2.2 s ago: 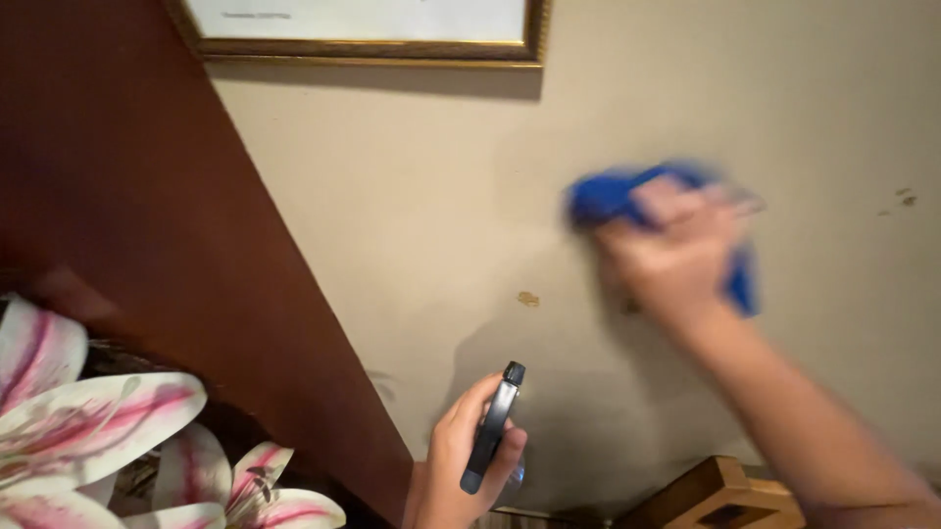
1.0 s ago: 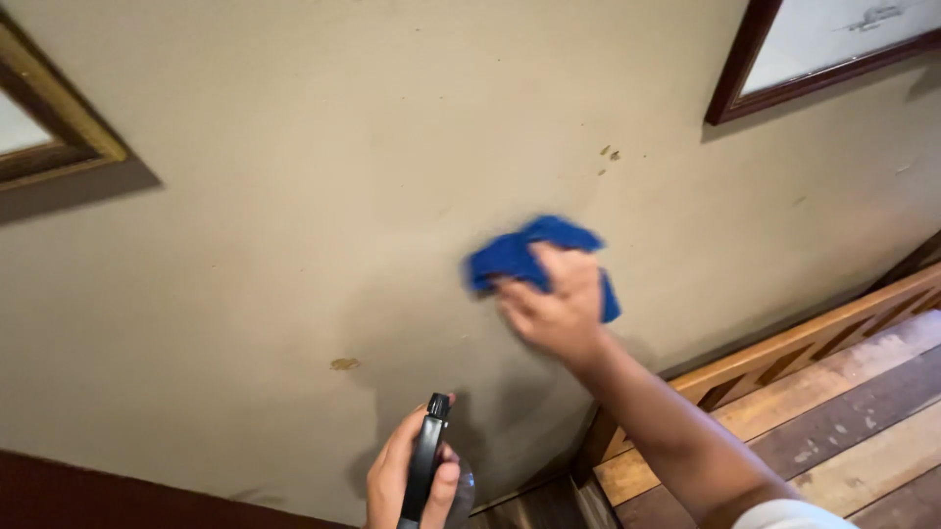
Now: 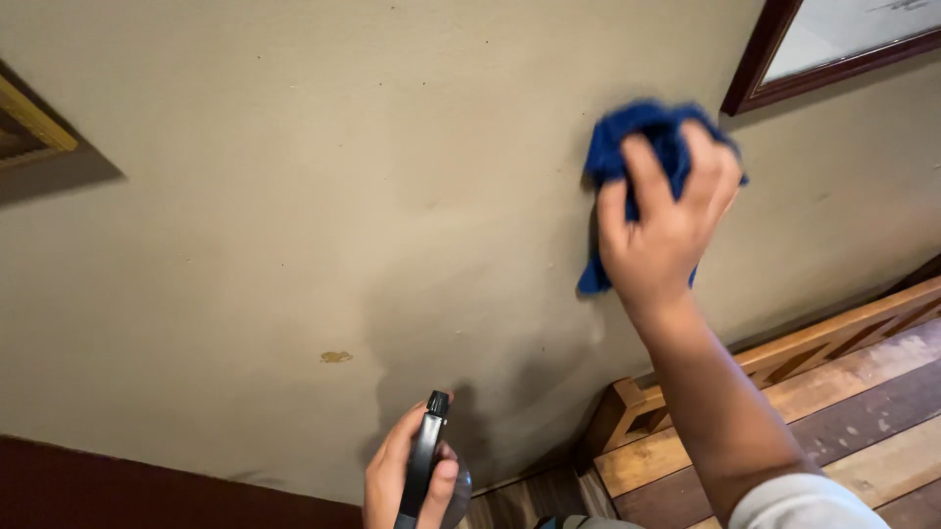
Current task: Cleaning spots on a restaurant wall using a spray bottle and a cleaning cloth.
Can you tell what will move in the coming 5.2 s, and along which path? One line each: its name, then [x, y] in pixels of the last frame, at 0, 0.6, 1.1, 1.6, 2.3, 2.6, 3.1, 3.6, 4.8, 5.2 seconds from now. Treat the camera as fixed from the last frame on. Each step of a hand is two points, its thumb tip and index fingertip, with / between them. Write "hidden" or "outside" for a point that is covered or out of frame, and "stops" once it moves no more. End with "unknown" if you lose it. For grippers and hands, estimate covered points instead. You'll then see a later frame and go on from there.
blue cleaning cloth: [654, 159] [637, 150] [601, 160] [567, 255] [630, 243] [618, 237] [228, 354] [195, 175] [84, 153] [78, 221]
clear spray bottle with black trigger: [434, 467] [427, 475] [429, 478] [357, 495] [319, 524] outside outside outside outside outside
left hand: [455, 459]/[433, 400] [451, 459]/[427, 400] [452, 460]/[424, 407] [358, 478]/[328, 421] [296, 519]/[301, 458] [310, 513]/[302, 465] outside/[249, 509] outside/[220, 523] outside outside
right hand: [617, 187]/[626, 156] [603, 176]/[607, 145] [567, 188]/[567, 163] [541, 280]/[558, 257] [623, 255]/[646, 227] [642, 237]/[638, 231] [242, 383]/[167, 374] [244, 249]/[156, 188] [107, 217]/[10, 126] [94, 269]/outside

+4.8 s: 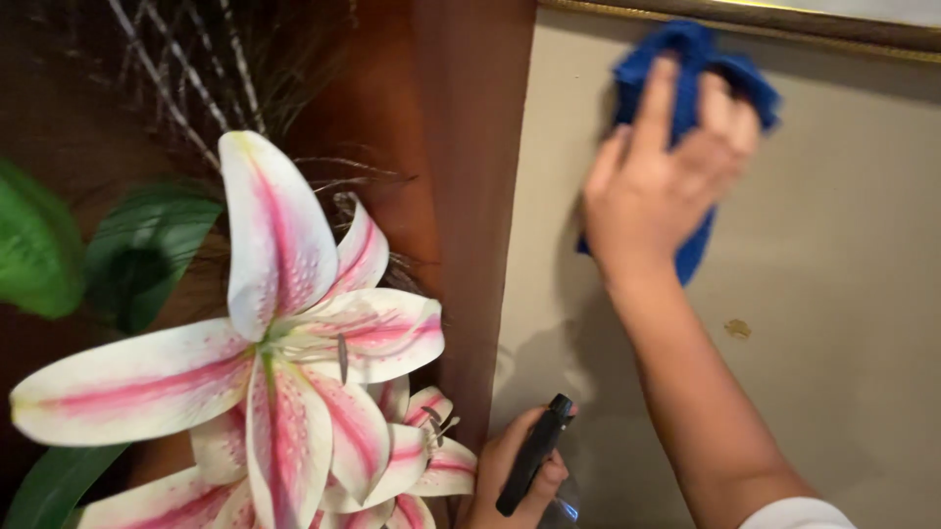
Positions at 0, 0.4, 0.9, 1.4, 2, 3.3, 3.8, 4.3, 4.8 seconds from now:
blue cleaning cloth: [684, 103] [575, 143] [557, 303] [533, 319] [726, 206] [927, 388] [626, 358] [473, 336] [624, 336]
clear spray bottle with black trigger: [540, 470] [528, 464] [529, 467] [520, 468] [501, 464] [615, 461] [525, 469] [488, 471] [563, 428]
left hand: [564, 467]/[561, 409] [558, 462]/[548, 403] [557, 458]/[542, 403] [547, 456]/[534, 400] [505, 442]/[493, 399] [630, 440]/[607, 403] [532, 454]/[513, 408] [498, 458]/[484, 411] [579, 416]/[563, 376]
right hand: [635, 146]/[673, 75] [547, 177]/[534, 124] [551, 329]/[529, 296] [531, 343]/[504, 314] [692, 255]/[719, 208] [912, 382]/outside [598, 371]/[599, 360] [458, 363]/[440, 341] [622, 358]/[605, 342]

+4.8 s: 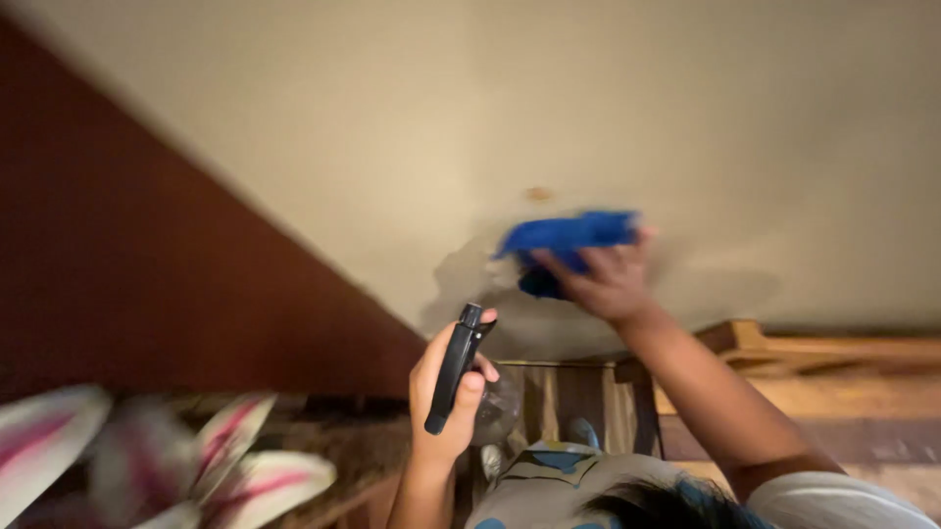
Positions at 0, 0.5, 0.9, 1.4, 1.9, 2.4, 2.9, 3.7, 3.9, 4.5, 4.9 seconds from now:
blue cleaning cloth: [566, 242] [883, 276] [854, 288] [806, 284] [812, 288] [814, 286] [810, 288] [661, 261] [527, 258] [736, 246] outside
clear spray bottle with black trigger: [470, 385] [568, 375] [571, 358] [591, 339] [565, 333] [530, 327] [537, 330] [498, 377] [469, 397] [521, 396] [519, 408]
left hand: [478, 377]/[477, 318] [582, 365]/[573, 314] [582, 347]/[577, 302] [601, 334]/[598, 297] [567, 331]/[575, 293] [529, 331]/[540, 301] [538, 331]/[547, 300] [499, 372]/[494, 332] [470, 390]/[464, 348] [533, 381]/[522, 336] [532, 390]/[523, 347]
right hand: [567, 266]/[544, 254] [853, 281]/[914, 285] [838, 283]/[908, 284] [787, 281]/[836, 274] [784, 290]/[848, 283] [784, 290]/[856, 294] [783, 291]/[852, 300] [614, 276]/[629, 266] [500, 286]/[503, 271] [733, 260]/[738, 252] outside

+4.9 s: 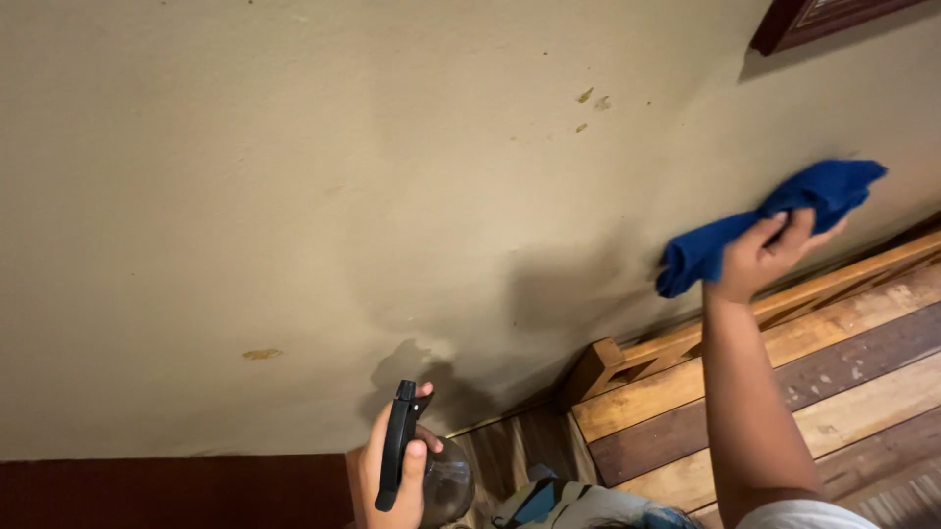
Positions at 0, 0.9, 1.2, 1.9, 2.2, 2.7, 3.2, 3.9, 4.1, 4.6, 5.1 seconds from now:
blue cleaning cloth: [779, 210] [283, 308] [466, 137] [507, 396] [452, 385] [340, 398] [462, 371] [681, 454] [697, 470] [789, 468] [876, 483]
clear spray bottle with black trigger: [416, 458] outside outside outside outside outside [431, 526] [589, 468] [609, 455] [724, 404] [796, 410]
left hand: [420, 438]/[414, 393] outside/[297, 476] outside/[291, 486] [357, 523]/[332, 478] outside outside outside/[449, 469] [602, 485]/[639, 464] [623, 473]/[660, 466] [737, 418]/[779, 409] [804, 428]/[855, 436]
right hand: [777, 213]/[797, 197] [301, 333]/[291, 332] [495, 63]/[486, 24] [517, 394]/[489, 355] [454, 384]/[441, 346] [364, 375]/[318, 362] [503, 352]/[445, 352] [680, 459]/[684, 432] [694, 473]/[705, 449] [785, 474]/[811, 460] [878, 506]/[883, 498]

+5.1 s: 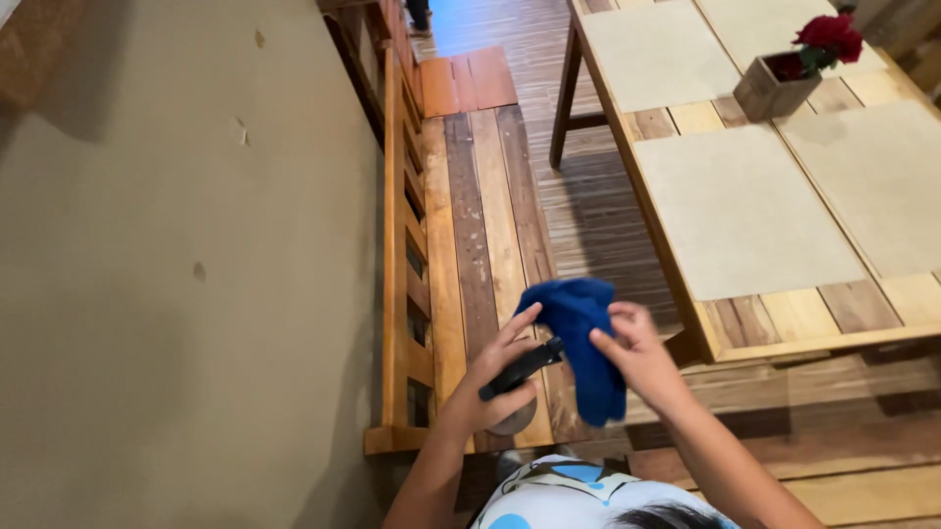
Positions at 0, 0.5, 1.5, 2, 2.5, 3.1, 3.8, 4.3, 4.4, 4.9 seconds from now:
blue cleaning cloth: [581, 341] [629, 337] [628, 317] [632, 368] [611, 357] [634, 369] [706, 349] [766, 327] [779, 320] [816, 391]
clear spray bottle with black trigger: [516, 385] [539, 371] [548, 369] [568, 391] [555, 378] [574, 397] [640, 373] [702, 347] [709, 336] [744, 376]
left hand: [533, 386]/[545, 353] [559, 373]/[577, 339] [568, 377]/[596, 341] [591, 406]/[621, 374] [575, 386]/[601, 360] [595, 414]/[628, 386] [664, 382]/[694, 357] [728, 350]/[753, 322] [737, 344]/[764, 315] [761, 387]/[807, 379]
right hand: [596, 337]/[589, 327] [674, 297]/[662, 280] [643, 340]/[639, 330] [630, 350]/[629, 338] [627, 342]/[614, 342] [650, 383]/[650, 369] [712, 375]/[715, 348] [782, 369]/[798, 338] [807, 360]/[816, 333] [842, 411]/[842, 392]

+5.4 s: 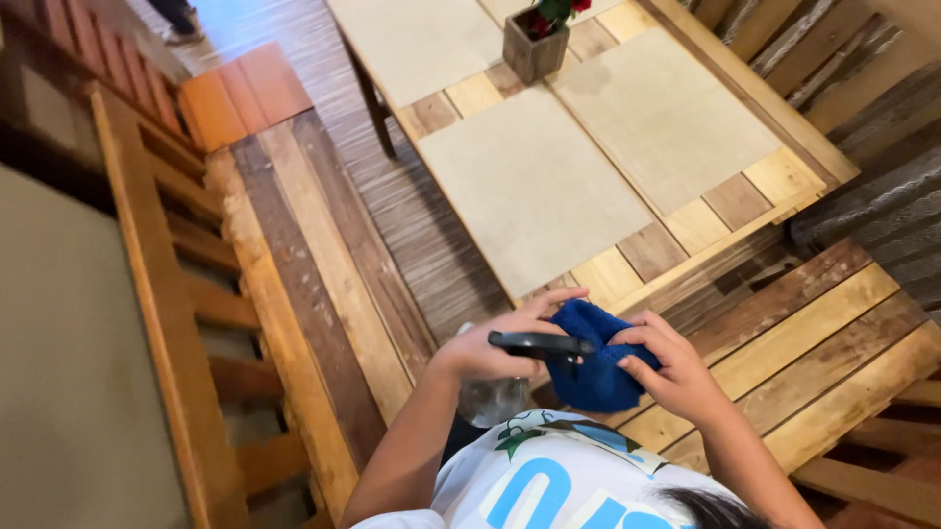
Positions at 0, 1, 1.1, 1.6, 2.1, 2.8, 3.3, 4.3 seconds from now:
blue cleaning cloth: [600, 357] [513, 160] [520, 158] [533, 148] [542, 127] [458, 21] outside outside
clear spray bottle with black trigger: [520, 367] [441, 128] [442, 125] [466, 115] [470, 97] outside outside outside
left hand: [533, 373]/[578, 357] [436, 144]/[474, 132] [438, 142]/[476, 129] [461, 130]/[497, 116] [471, 108]/[502, 90] outside outside outside
right hand: [619, 362]/[617, 345] [534, 184]/[539, 175] [540, 181]/[547, 172] [555, 178]/[568, 163] [574, 161]/[584, 146] [484, 55]/[491, 52] [483, 9]/[489, 11] outside

